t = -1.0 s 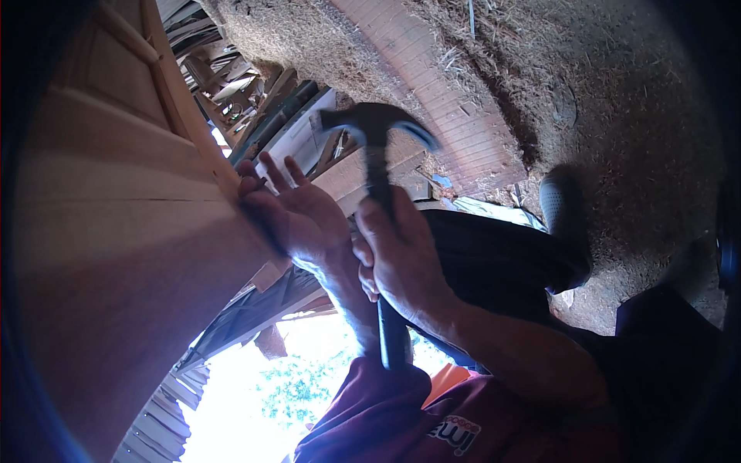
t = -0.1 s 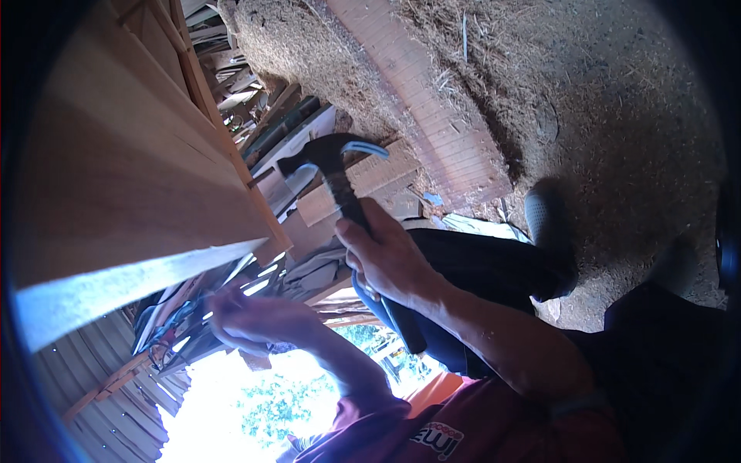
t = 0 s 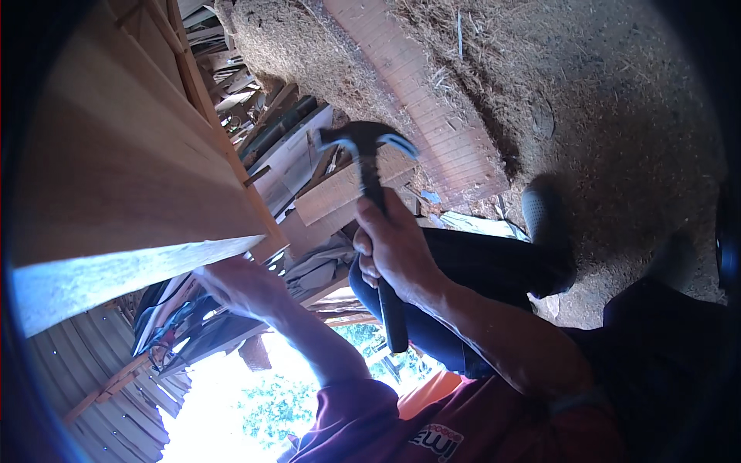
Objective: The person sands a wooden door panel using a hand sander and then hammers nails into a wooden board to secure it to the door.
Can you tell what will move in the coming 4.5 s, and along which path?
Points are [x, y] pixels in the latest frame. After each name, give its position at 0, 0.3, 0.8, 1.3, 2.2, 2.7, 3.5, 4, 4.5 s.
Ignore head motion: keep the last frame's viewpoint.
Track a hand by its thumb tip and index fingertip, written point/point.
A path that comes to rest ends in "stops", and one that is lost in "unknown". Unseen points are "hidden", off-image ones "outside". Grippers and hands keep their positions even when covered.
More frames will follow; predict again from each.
black claw hammer: [373, 199] [360, 197] [379, 194] [370, 183] [333, 210] [377, 190] [341, 196] [373, 179] [331, 214]
left hand: [223, 260]/[200, 255] [266, 224]/[232, 225] [266, 221]/[226, 227] [263, 226]/[227, 225] [261, 223]/[230, 218] [257, 227]/[238, 203] [254, 221]/[226, 198] [249, 224]/[215, 212] [246, 218]/[214, 221]
right hand: [354, 210]/[357, 217] [353, 206]/[359, 212] [357, 200]/[362, 208] [352, 195]/[359, 202] [338, 210]/[347, 217] [357, 192]/[364, 202] [346, 193]/[354, 200] [350, 190]/[359, 200] [331, 215]/[341, 219]

